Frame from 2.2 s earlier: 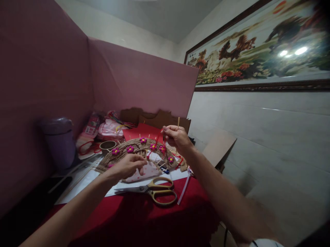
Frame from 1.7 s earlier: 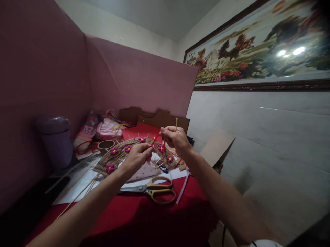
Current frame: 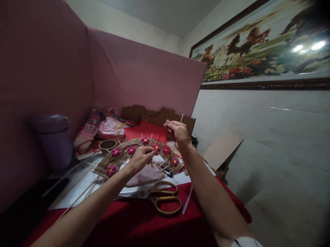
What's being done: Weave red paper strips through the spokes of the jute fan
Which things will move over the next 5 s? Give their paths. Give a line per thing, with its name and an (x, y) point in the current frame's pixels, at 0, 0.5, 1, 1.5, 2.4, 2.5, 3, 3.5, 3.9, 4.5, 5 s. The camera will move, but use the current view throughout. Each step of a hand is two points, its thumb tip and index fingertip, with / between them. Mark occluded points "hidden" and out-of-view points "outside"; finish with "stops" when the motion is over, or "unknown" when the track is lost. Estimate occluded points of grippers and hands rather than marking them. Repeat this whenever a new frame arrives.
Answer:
red paper strip: (159, 138) (150, 140) (150, 142) (144, 150) (138, 159) (137, 158) (137, 158) (137, 158) (145, 143) (150, 134) (150, 130)
thin wooden stick: (181, 120) (170, 124) (165, 132) (151, 141) (152, 140) (153, 140) (153, 139) (154, 139) (160, 137) (164, 134) (161, 135)
left hand: (158, 152)/(158, 157) (145, 147)/(145, 144) (145, 148)/(146, 143) (146, 151)/(147, 153) (142, 146)/(140, 148) (141, 145)/(141, 146) (143, 147)/(144, 147) (140, 141)/(139, 146) (149, 129)/(147, 134) (152, 120)/(151, 123) (152, 116)/(150, 119)
right hand: (166, 120)/(166, 126) (154, 127)/(154, 134) (150, 138)/(151, 145) (142, 147)/(150, 156) (139, 148)/(143, 151) (139, 149)/(143, 151) (140, 148)/(143, 152) (140, 149)/(143, 152) (146, 145)/(146, 149) (152, 139)/(149, 144) (150, 140)/(145, 141)

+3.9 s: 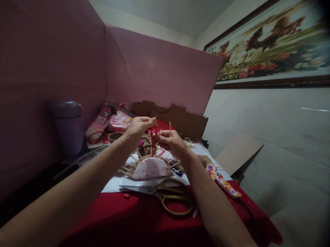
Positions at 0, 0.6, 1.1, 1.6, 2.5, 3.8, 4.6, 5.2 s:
red paper strip: (154, 134) (160, 124) (159, 120) (155, 120) (152, 123) (146, 132) (144, 135) (144, 135)
gold-handled scissors: (160, 193) (160, 193) (160, 193) (160, 193) (160, 193) (160, 193) (159, 189) (180, 174)
thin wooden stick: (170, 128) (175, 125) (171, 126) (170, 128) (183, 123) hidden hidden hidden
left hand: (159, 118)/(156, 124) (163, 109)/(161, 113) (163, 105)/(161, 108) (152, 109)/(153, 110) (146, 112)/(148, 111) (138, 122)/(137, 120) (135, 124)/(134, 123) (135, 124)/(133, 123)
right hand: (155, 135)/(155, 140) (162, 129)/(158, 135) (159, 131)/(154, 133) (160, 130)/(160, 137) (169, 123)/(167, 129) (176, 154)/(180, 160) (183, 200)/(168, 182) (180, 161)/(175, 182)

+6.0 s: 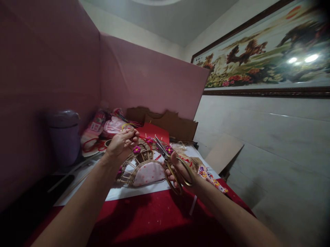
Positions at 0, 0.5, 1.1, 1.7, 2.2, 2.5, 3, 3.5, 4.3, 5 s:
red paper strip: (144, 140) (144, 140) (142, 144) (143, 145) (143, 145) (145, 144) (142, 145) (141, 144) (141, 144) (142, 148)
gold-handled scissors: (170, 163) (169, 161) (175, 159) (174, 158) (173, 156) (170, 152) (175, 152) (163, 200) (182, 148) (178, 151)
left hand: (135, 131)/(134, 131) (134, 131)/(134, 130) (135, 131)/(136, 133) (135, 132)/(135, 132) (137, 132)/(137, 133) (139, 133)/(138, 134) (135, 132)/(135, 132) (135, 132)/(133, 132) (134, 132)/(134, 132) (145, 135)/(144, 138)
right hand: (172, 152)/(163, 165) (171, 150)/(162, 163) (177, 148)/(169, 162) (174, 150)/(169, 161) (174, 146)/(168, 159) (172, 141)/(166, 155) (174, 149)/(172, 154) (176, 201)/(162, 194) (183, 152)/(184, 147) (176, 143)/(175, 143)

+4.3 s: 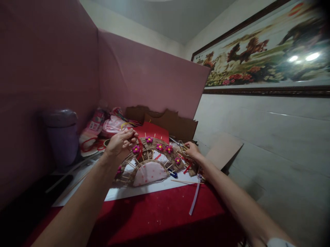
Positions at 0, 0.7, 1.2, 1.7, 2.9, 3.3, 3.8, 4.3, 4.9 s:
red paper strip: (140, 144) (142, 148) (144, 146) (142, 142) (145, 146) (149, 147) (154, 152) (155, 149) (159, 155)
left hand: (133, 132)/(134, 132) (144, 135)/(143, 138) (145, 133)/(147, 132) (143, 132)/(142, 133) (145, 133)/(139, 137) (149, 136)/(143, 139) (155, 140)/(153, 141) (155, 140)/(153, 143) (158, 144)/(155, 146)
right hand: (183, 152)/(184, 146) (175, 142)/(174, 143) (156, 124)/(134, 138) (144, 139)/(136, 151) (147, 147)/(145, 155) (153, 148)/(152, 155) (164, 130)/(144, 139) (156, 142)/(154, 149) (157, 147)/(158, 150)

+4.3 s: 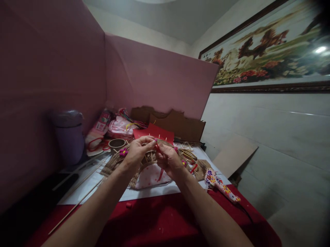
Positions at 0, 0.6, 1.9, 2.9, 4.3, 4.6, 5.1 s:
red paper strip: (158, 151) (162, 157) (161, 155) stops
left hand: (158, 141)/(156, 144) (161, 145)/(159, 148) (160, 147)/(160, 147) (161, 147)/(160, 148) (161, 147)/(160, 147) (163, 148)/(162, 147) (157, 146)/(155, 151)
right hand: (159, 143)/(157, 150) (160, 149)/(161, 152) (160, 149)/(161, 151) (162, 147)/(163, 153) (162, 149)/(164, 151) (162, 150)/(164, 152) (161, 150)/(164, 154)

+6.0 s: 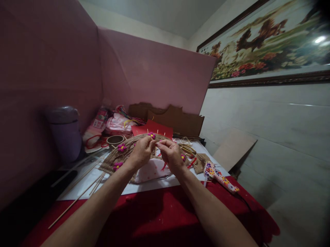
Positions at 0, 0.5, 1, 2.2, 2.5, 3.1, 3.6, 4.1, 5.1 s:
red paper strip: (160, 154) (160, 154) (160, 154) (161, 159) (162, 161) (162, 162) (162, 156) stops
left hand: (156, 141)/(152, 148) (156, 143)/(154, 147) (155, 139)/(152, 147) (155, 140)/(155, 145) (154, 141)/(154, 146) (153, 141)/(153, 146) (123, 128)/(123, 130) (122, 137)/(120, 136) (118, 137)/(115, 137)

